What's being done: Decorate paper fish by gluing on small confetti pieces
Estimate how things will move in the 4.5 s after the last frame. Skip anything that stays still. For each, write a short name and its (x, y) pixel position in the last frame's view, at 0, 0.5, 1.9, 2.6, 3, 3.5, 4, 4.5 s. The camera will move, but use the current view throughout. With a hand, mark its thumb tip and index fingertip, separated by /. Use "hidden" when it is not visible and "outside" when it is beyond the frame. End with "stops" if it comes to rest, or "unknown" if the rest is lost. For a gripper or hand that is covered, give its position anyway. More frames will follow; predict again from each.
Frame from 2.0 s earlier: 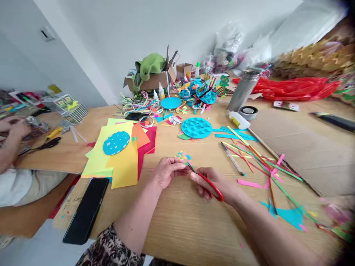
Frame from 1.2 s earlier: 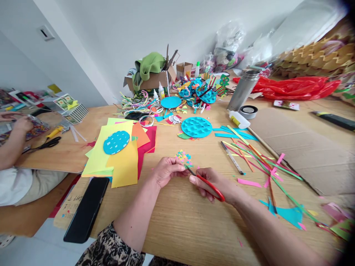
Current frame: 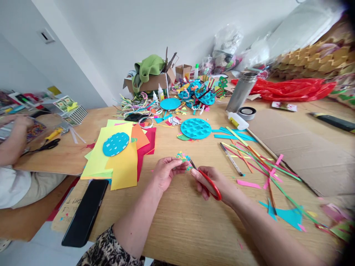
small green paper strip: (185, 161) (187, 164) (187, 165) (187, 165) (188, 164) (185, 164) (184, 168) (184, 169)
left hand: (185, 162)/(183, 162) (189, 164)/(186, 166) (189, 165)/(188, 168) (189, 165)/(188, 168) (190, 165)/(187, 165) (186, 165)/(184, 166) (186, 170)/(185, 171) (186, 171)/(184, 173)
right hand: (186, 172)/(198, 183) (183, 173)/(194, 182) (183, 173)/(193, 183) (182, 172)/(195, 182) (184, 171)/(196, 181) (184, 176)/(197, 185) (183, 180)/(197, 187) (183, 181)/(197, 188)

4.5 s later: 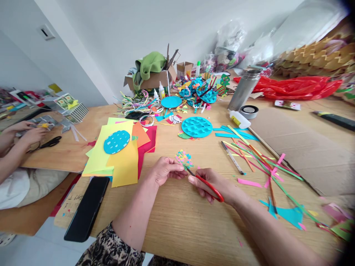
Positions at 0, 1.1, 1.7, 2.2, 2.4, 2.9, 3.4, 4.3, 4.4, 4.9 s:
left hand: (187, 169)/(185, 171) (187, 167)/(185, 170) (188, 167)/(187, 169) (187, 167)/(187, 169) (187, 167)/(187, 169) (187, 165)/(185, 166) (187, 165)/(184, 164) (191, 163)/(187, 163) stops

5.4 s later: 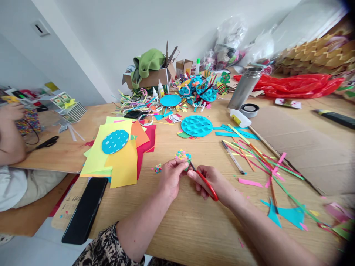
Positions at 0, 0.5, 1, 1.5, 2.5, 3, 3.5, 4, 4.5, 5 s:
small green paper strip: (188, 166) (188, 166) (190, 165) (185, 159) (186, 166) stops
left hand: (192, 163)/(188, 166) (191, 163)/(189, 165) (193, 164)/(190, 164) (186, 159)/(182, 160) (190, 167)/(186, 170) (189, 169)/(185, 171) stops
right hand: (183, 173)/(196, 180) (184, 173)/(198, 180) (185, 172)/(199, 179) (184, 173)/(198, 181) (184, 176)/(199, 183) (185, 178)/(198, 184) (185, 180)/(198, 186) (184, 179)/(198, 185) (186, 181)/(198, 186) (186, 181)/(198, 187)

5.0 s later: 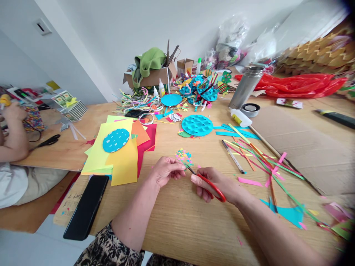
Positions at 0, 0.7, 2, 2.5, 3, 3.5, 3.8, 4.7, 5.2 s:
left hand: (188, 168)/(184, 170) (189, 169)/(184, 172) (189, 169)/(185, 171) (189, 167)/(183, 168) (188, 160)/(184, 159) (191, 162)/(188, 162) stops
right hand: (186, 179)/(197, 186) (186, 180)/(198, 186) (185, 179)/(199, 184) (185, 177)/(201, 182) (185, 170)/(196, 180) stops

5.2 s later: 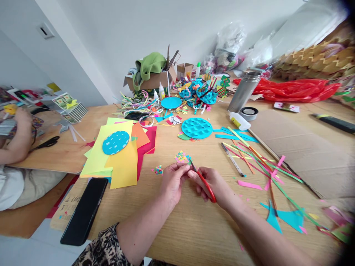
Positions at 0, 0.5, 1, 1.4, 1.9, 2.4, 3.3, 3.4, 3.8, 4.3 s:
left hand: (192, 166)/(190, 167) (187, 162)/(183, 163) (188, 165)/(185, 164) (187, 165)/(186, 165) (189, 166)/(188, 167) (189, 167)/(187, 167) (188, 165)/(185, 166) (188, 166)/(185, 167) (187, 162)/(184, 162) (189, 164)/(187, 166)

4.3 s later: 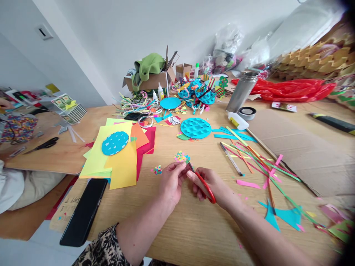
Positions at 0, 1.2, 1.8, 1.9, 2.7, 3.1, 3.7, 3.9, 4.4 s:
small green paper strip: (186, 163) (186, 165) (187, 165) (187, 165) (181, 158) (182, 161) stops

